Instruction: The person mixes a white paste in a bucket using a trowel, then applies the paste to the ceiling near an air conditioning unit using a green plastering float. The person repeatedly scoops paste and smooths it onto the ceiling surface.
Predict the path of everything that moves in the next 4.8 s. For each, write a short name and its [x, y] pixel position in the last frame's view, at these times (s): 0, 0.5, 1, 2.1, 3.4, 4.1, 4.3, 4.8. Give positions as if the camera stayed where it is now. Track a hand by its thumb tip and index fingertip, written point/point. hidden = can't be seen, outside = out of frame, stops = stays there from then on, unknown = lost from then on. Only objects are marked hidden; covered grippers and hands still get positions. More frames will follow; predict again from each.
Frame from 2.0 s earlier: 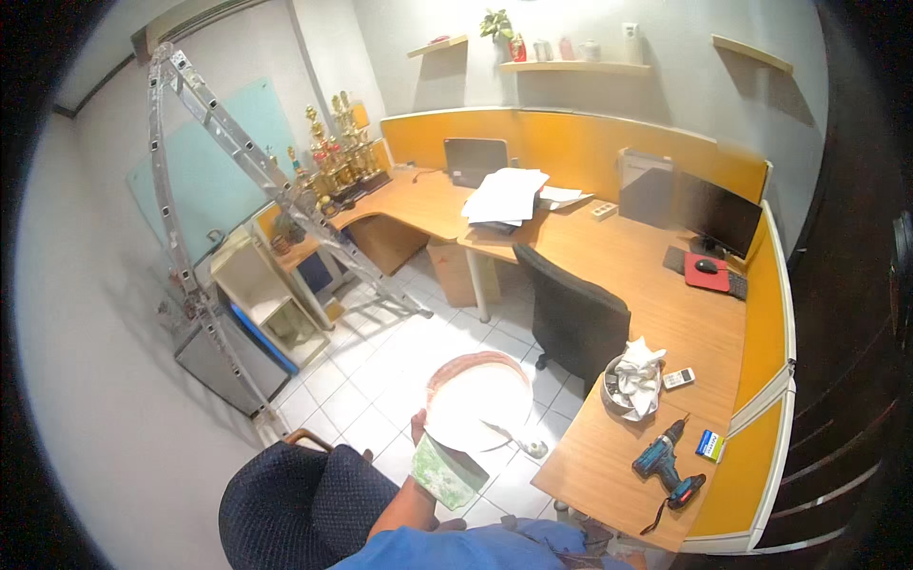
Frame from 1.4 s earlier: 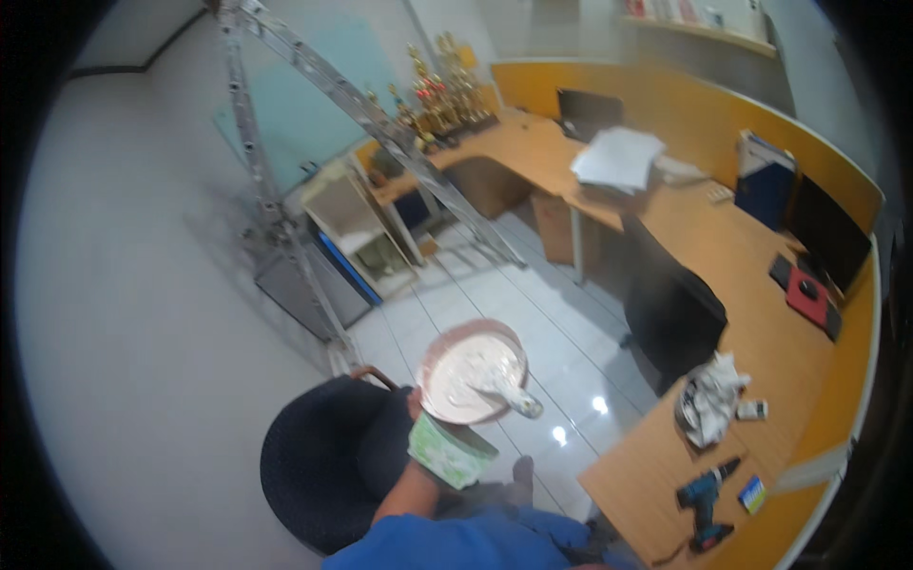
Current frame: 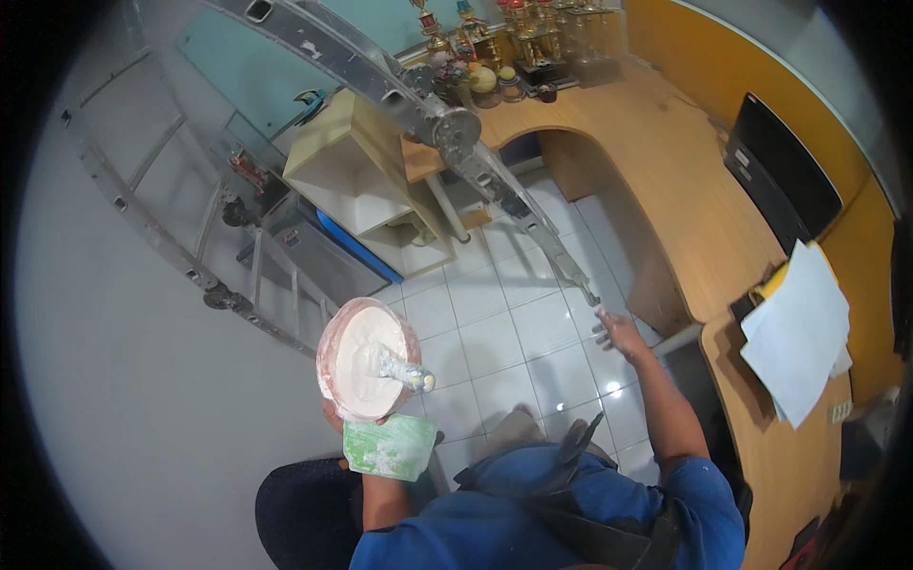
pink bucket of white paste: [367, 359] [369, 247] [369, 241] [330, 266] [317, 271] [353, 261] [367, 262] [464, 275]
paste-covered trowel: [401, 370] [397, 274] hidden hidden [386, 258] [421, 253] [435, 262] [512, 319]
green plastering float: [389, 446] [396, 328] [407, 304] [380, 326] [371, 355] [396, 333] [496, 310] [566, 322]
aluminium folding ladder: [307, 164] [354, 179] [340, 200] [340, 219] [328, 205] stops
left hand: [330, 368]/[361, 328] [339, 284]/[361, 257] [367, 287]/[383, 270] [316, 303]/[331, 279] [310, 319]/[331, 289] [340, 308]/[364, 287] [349, 306]/[372, 283] [418, 297]/[453, 283]
right hand: [600, 311]/[597, 318] [517, 194]/[532, 198] [501, 215]/[509, 222] [515, 208]/[527, 212] [442, 314]/[438, 310] [437, 348]/[414, 326] [516, 328]/[508, 295] [571, 325]/[581, 316]

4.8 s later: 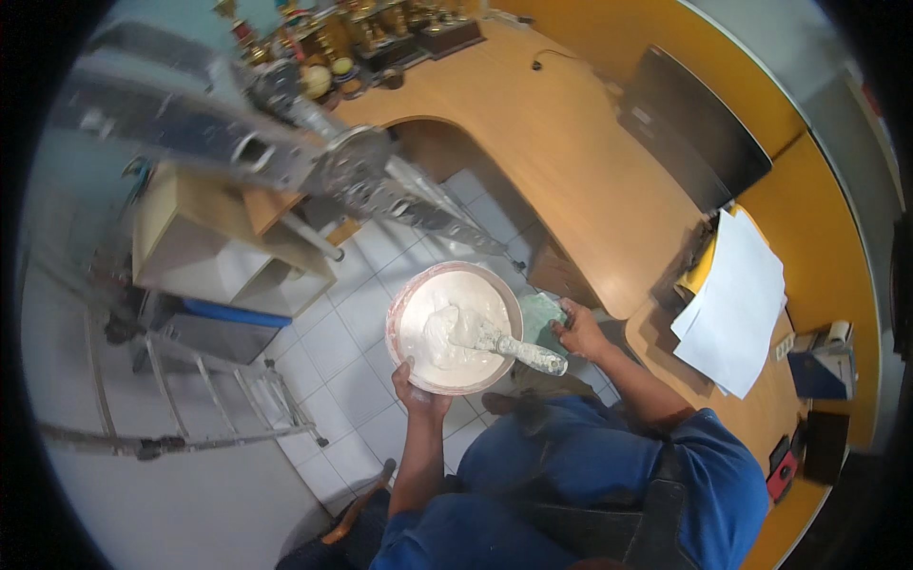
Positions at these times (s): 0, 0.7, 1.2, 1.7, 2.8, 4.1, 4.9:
pink bucket of white paste: [454, 328] [573, 225] [601, 220] [600, 213] [595, 220] stops
paste-covered trowel: [508, 346] [586, 284] [614, 269] hidden [618, 234] [603, 245] [590, 225]
green plastering float: [541, 321] [597, 339] [621, 357] [606, 260] [539, 172] [551, 185] [547, 184]
left hand: [401, 364]/[421, 328] [515, 225]/[530, 228] [568, 217]/[576, 224] [556, 206]/[542, 230] [540, 186]/[545, 199] [545, 194]/[560, 206] [542, 192]/[559, 204]
right hand: [548, 323]/[552, 309] [616, 337]/[622, 333] [643, 366]/[642, 367] [628, 273]/[628, 268] [638, 251]/[640, 248] [609, 253]/[618, 255] [597, 234]/[605, 238]

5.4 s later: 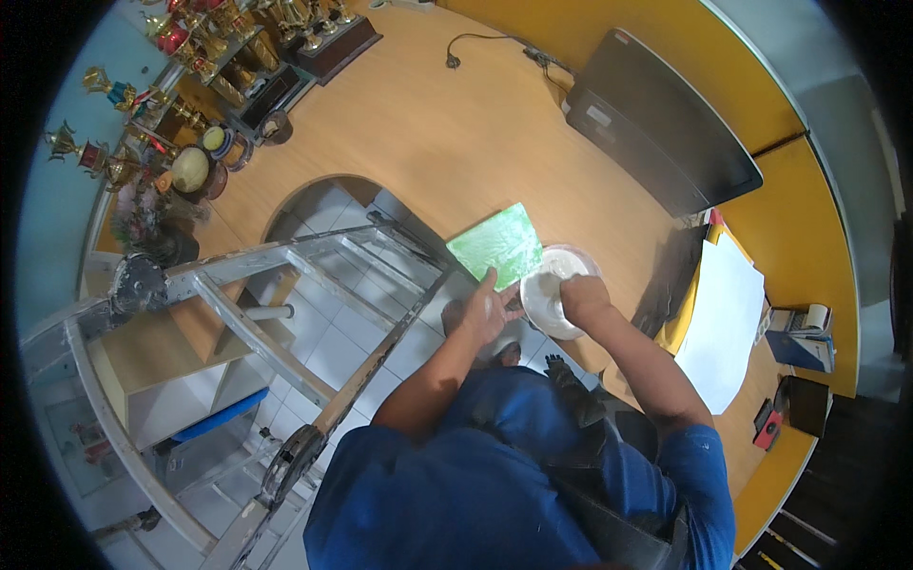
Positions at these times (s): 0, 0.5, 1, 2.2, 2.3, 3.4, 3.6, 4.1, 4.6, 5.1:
paste-covered trowel: [555, 289] [567, 283] [570, 277] [556, 274] [554, 278] [581, 284] [580, 301] [571, 281] [563, 292] [580, 288]
right hand: [573, 297]/[574, 295] [586, 290]/[587, 290] [589, 283]/[590, 282] [576, 275]/[578, 275] [572, 281]/[573, 281] [606, 289]/[606, 285] [601, 315]/[603, 310] [582, 291]/[595, 292] [583, 302]/[588, 300] [600, 289]/[602, 288]

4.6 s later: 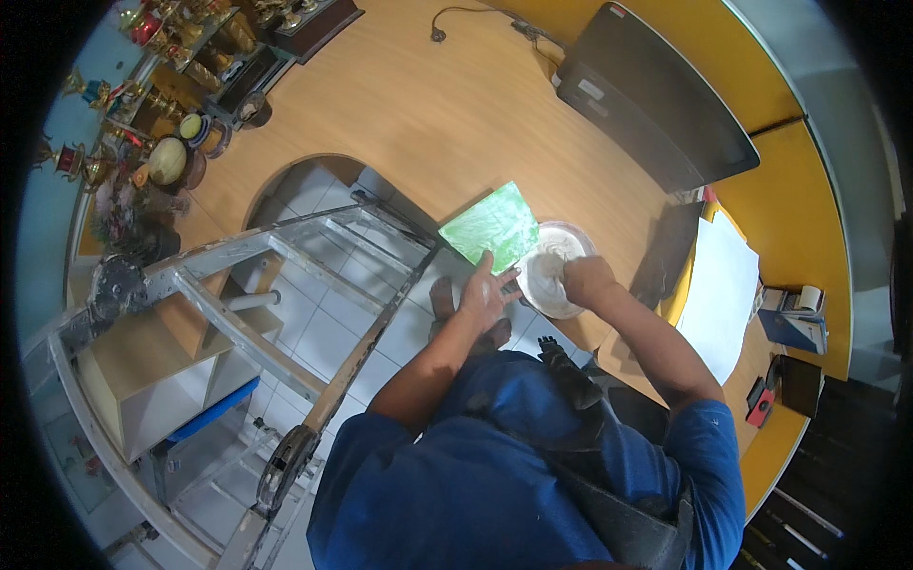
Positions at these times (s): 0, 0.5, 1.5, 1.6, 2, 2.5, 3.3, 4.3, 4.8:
paste-covered trowel: [556, 269] [573, 265] [583, 266] [578, 260] [559, 258] [551, 267] [562, 263] [590, 298] [578, 273]
right hand: [577, 279]/[582, 277] [595, 266]/[597, 264] [587, 273]/[600, 286] [589, 272]/[594, 274] [574, 273]/[575, 268] [567, 275]/[567, 273] [583, 269]/[582, 267] [602, 313]/[615, 305] [577, 278]/[595, 295]

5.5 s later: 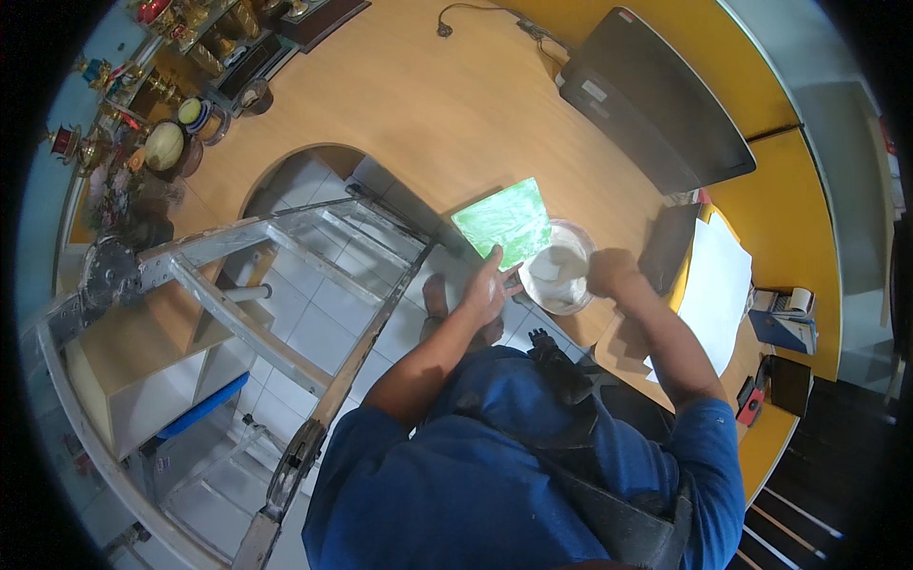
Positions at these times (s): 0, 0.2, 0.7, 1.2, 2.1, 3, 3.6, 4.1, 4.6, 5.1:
paste-covered trowel: [573, 268] [565, 271] [554, 255] [573, 251] [582, 262] [569, 275] [581, 263] [548, 288] [569, 259] [570, 276]
right hand: [591, 279]/[595, 274] [588, 276]/[593, 273] [569, 250]/[572, 251] [595, 258]/[595, 259] [606, 263]/[608, 263] [586, 285]/[595, 282] [604, 269]/[604, 269] [570, 306]/[580, 308] [584, 271]/[593, 277] [594, 281]/[596, 280]

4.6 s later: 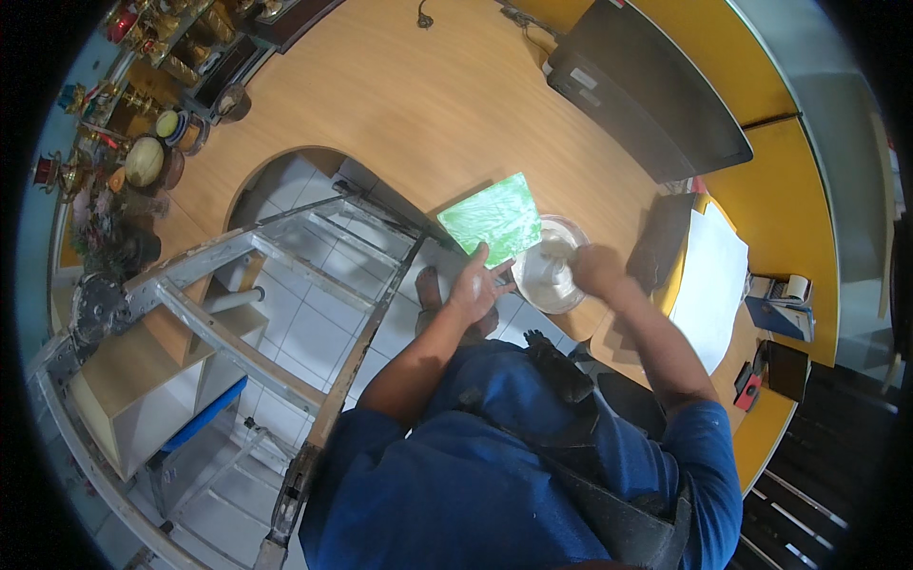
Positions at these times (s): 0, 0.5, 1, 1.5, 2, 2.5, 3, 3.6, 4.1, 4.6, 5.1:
paste-covered trowel: [561, 254] [561, 272] [559, 280] [562, 253] [561, 247] [559, 298] [575, 262] [563, 258] [577, 250] [546, 240] [557, 254]
left hand: [481, 242]/[498, 241] [483, 241]/[499, 240] [488, 247]/[506, 242] [490, 246]/[506, 241] [495, 254]/[508, 249] [491, 253]/[507, 247] [489, 253]/[504, 248] [480, 251]/[501, 247] [470, 250]/[499, 246] [470, 247]/[500, 242] [487, 251]/[508, 244]
right hand: [576, 266]/[585, 272] [587, 276]/[589, 274] [586, 284]/[587, 281] [578, 266]/[579, 265] [580, 243]/[582, 243] [573, 310]/[588, 306] [581, 263]/[592, 275] [582, 272]/[587, 270] [602, 250]/[602, 247] [551, 268]/[554, 264] [580, 268]/[579, 267]

